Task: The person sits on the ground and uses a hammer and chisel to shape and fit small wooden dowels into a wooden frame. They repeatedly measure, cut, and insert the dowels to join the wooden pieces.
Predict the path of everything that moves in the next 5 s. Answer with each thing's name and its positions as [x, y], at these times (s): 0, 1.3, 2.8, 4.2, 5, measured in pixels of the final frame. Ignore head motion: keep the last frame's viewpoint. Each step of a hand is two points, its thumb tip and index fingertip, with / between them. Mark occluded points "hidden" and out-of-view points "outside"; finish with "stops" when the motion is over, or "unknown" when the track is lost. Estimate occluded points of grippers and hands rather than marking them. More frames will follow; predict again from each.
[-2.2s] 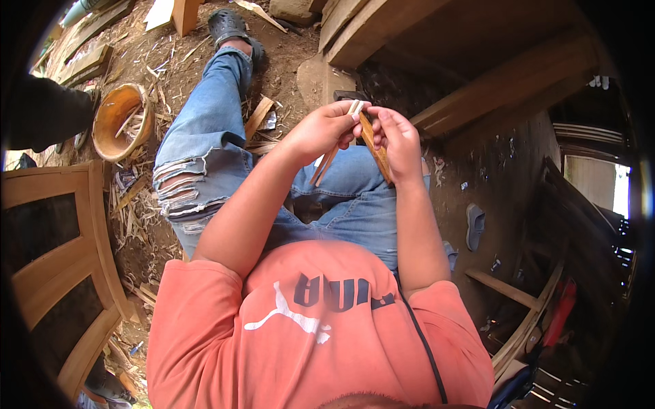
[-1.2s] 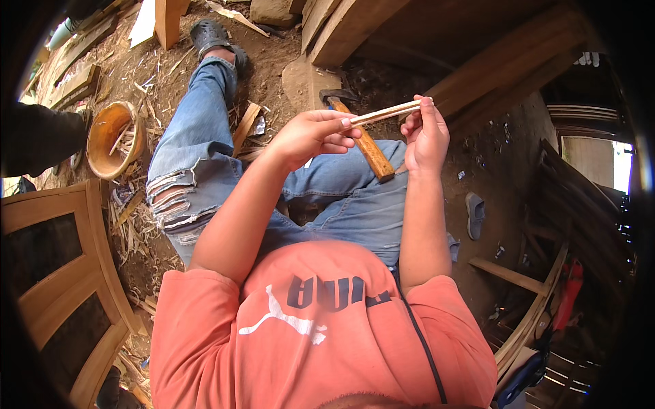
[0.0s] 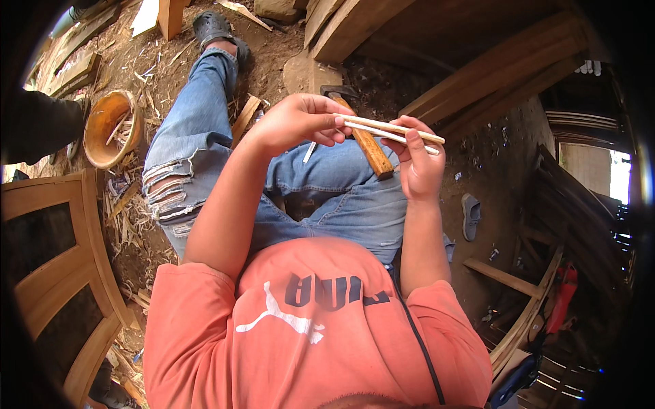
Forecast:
tan wooden dowel: [392, 128] [400, 124] stops
left hand: [344, 118]/[351, 118] [347, 111]/[350, 113] [328, 90]/[334, 94] [347, 109]/[353, 113] [345, 110]/[348, 110]
right hand: [410, 130]/[399, 118] [419, 126]/[411, 116] [425, 128]/[421, 120] [423, 128]/[417, 120] [420, 128]/[413, 116]

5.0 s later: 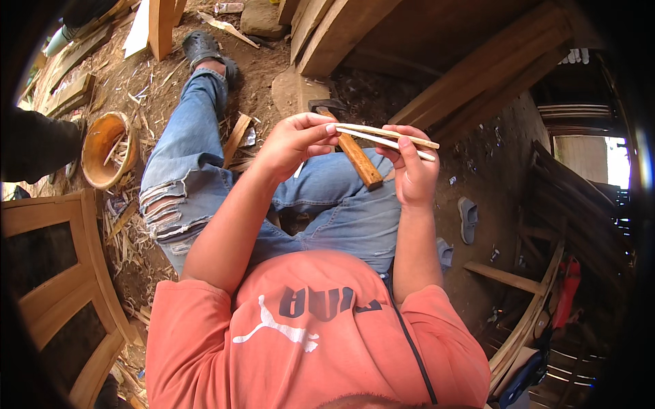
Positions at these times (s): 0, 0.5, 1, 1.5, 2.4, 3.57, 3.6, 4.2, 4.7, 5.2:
pale wooden dowel: [386, 142] [390, 142] [388, 141] [393, 142] [410, 155] [375, 159] [373, 161] [376, 160] [332, 125] [295, 91]
tan wooden dowel: [387, 133] [389, 132] [391, 132] [396, 133] [416, 147] [376, 149] [372, 152] [374, 150] [326, 117] [284, 80]
left hand: [330, 124]/[334, 124] [331, 126]/[334, 118] [334, 132]/[338, 117] [335, 132]/[338, 119] [327, 118]/[333, 113] [331, 127]/[338, 129] [334, 130]/[341, 133] [344, 175]/[346, 167] [306, 151]/[304, 143] [284, 122]/[281, 112]
right hand: [405, 137]/[397, 126] [408, 139]/[402, 125] [411, 139]/[406, 126] [419, 141]/[414, 129] [437, 148]/[436, 137] [396, 147]/[388, 138] [391, 147]/[383, 139] [375, 148]/[368, 145] [355, 150]/[363, 134] [339, 164]/[341, 145]

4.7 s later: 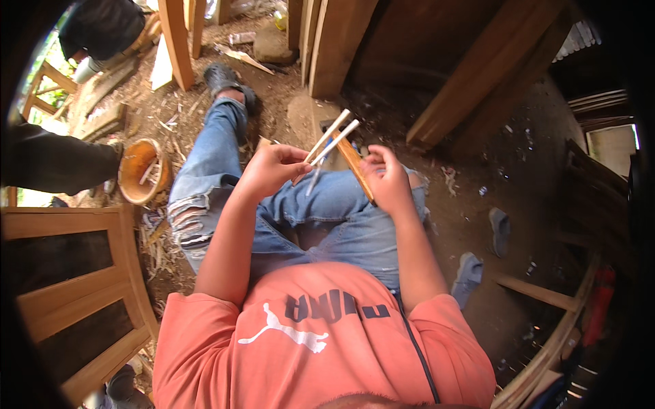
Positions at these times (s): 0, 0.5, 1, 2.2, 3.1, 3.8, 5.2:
wooden-handled claw hammer: [349, 156] [352, 154] [352, 152] [348, 155] [355, 147] [342, 92] [335, 107]
blue-handled metal file: [317, 171] [317, 171] [317, 171] [337, 116] [357, 138] [367, 101] hidden
pale wooden dowel: [334, 143] [282, 117] [302, 105] [239, 114] [249, 114] [249, 111] [261, 105]
tan wooden dowel: [326, 136] [269, 109] [289, 98] [226, 110] [237, 108] [240, 107] [253, 101]
left hand: [309, 170]/[309, 162] [272, 146]/[272, 137] [289, 138]/[293, 126] [235, 139]/[238, 129] [243, 139]/[245, 130] [243, 132]/[248, 126] [258, 127]/[259, 122]
right hand: [358, 165]/[369, 150] [349, 181]/[351, 162] [352, 178]/[354, 161] [336, 125]/[341, 120] [363, 164]/[374, 149] [338, 76]/[344, 95] [341, 133]/[339, 124]

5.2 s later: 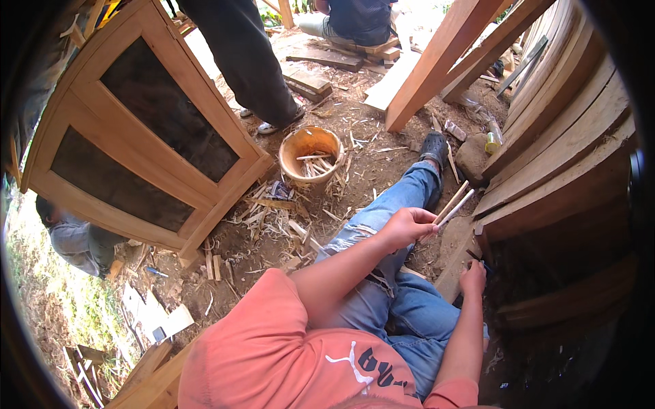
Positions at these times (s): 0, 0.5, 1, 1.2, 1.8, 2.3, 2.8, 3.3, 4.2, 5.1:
pale wooden dowel: [450, 214] [463, 225] [466, 248] [468, 252] [466, 256] [459, 251] [460, 257] [458, 258] [454, 261] [452, 252]
tan wooden dowel: [448, 206] [460, 221] [464, 247] [467, 248] [466, 251] [463, 247] [465, 255] [465, 255] [461, 260] [458, 252]
curved-blade knife: hidden hidden hidden hidden hidden hidden [470, 304] [469, 306] [548, 291] [501, 285]
left hand: [437, 228]/[437, 223] [441, 242]/[443, 233] [443, 258]/[444, 253] [445, 260]/[447, 255] [444, 262]/[446, 258] [437, 259]/[440, 253] [436, 263]/[438, 256] [434, 262]/[437, 256] [431, 264]/[434, 259] [428, 258]/[431, 251]
right hand: [465, 270]/[470, 263] [487, 289]/[488, 287] [465, 309]/[464, 307] [462, 311]/[458, 310] [467, 309]/[469, 307] [470, 306]/[469, 301] [486, 302]/[486, 301] [482, 305]/[489, 292] [547, 312]/[553, 301] [494, 295]/[502, 293]

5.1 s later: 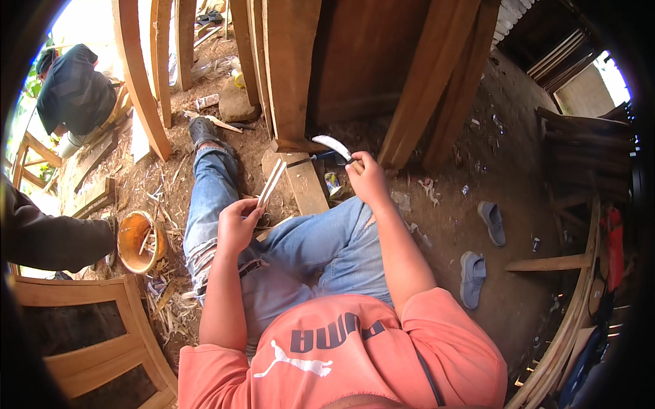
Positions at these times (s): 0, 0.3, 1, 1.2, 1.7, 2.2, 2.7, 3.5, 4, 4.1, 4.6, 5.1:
pale wooden dowel: [272, 186] [277, 187] [285, 190] [290, 186] [307, 182] [296, 166] [282, 165] [296, 167] stops
tan wooden dowel: [268, 183] [274, 185] [283, 188] [287, 182] [309, 180] stops
curved-blade knife: [345, 154] [350, 152] [347, 150] [347, 151] [345, 154] [346, 153] [335, 156] [311, 174] [306, 180] [310, 173] [312, 175] [302, 185]
left hand: [261, 211]/[258, 204] [263, 212]/[261, 206] [271, 213]/[268, 207] [279, 207]/[276, 202] [298, 195]/[297, 192] [294, 183]/[292, 183] [274, 189]/[282, 187] [292, 186]/[292, 191] [292, 192]/[295, 197] [292, 192]/[295, 196] [291, 191]/[297, 194] [289, 188]/[295, 190]
right hand: [348, 167]/[354, 158] [349, 164]/[353, 158] [348, 161]/[351, 157] [349, 161]/[353, 157] [347, 164]/[350, 160] [347, 164]/[351, 159] [340, 171]/[342, 169] [317, 183]/[324, 183] [319, 181]/[326, 185] [316, 185]/[324, 188] [319, 182]/[326, 185] [312, 191]/[320, 189]

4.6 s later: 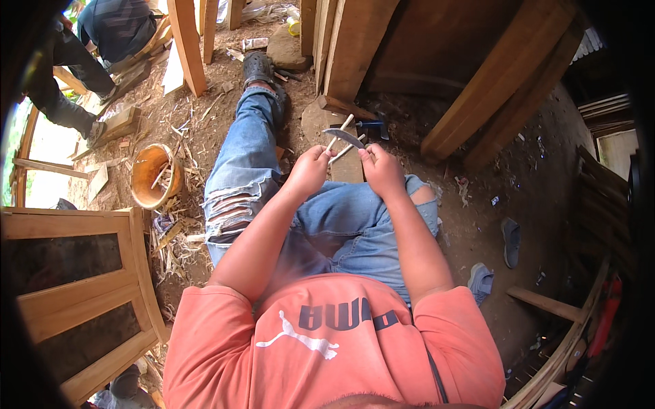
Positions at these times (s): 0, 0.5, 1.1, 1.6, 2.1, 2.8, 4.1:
curved-blade knife: [354, 141] [342, 149] [358, 141] [359, 140] [358, 141] [347, 147] [348, 141]

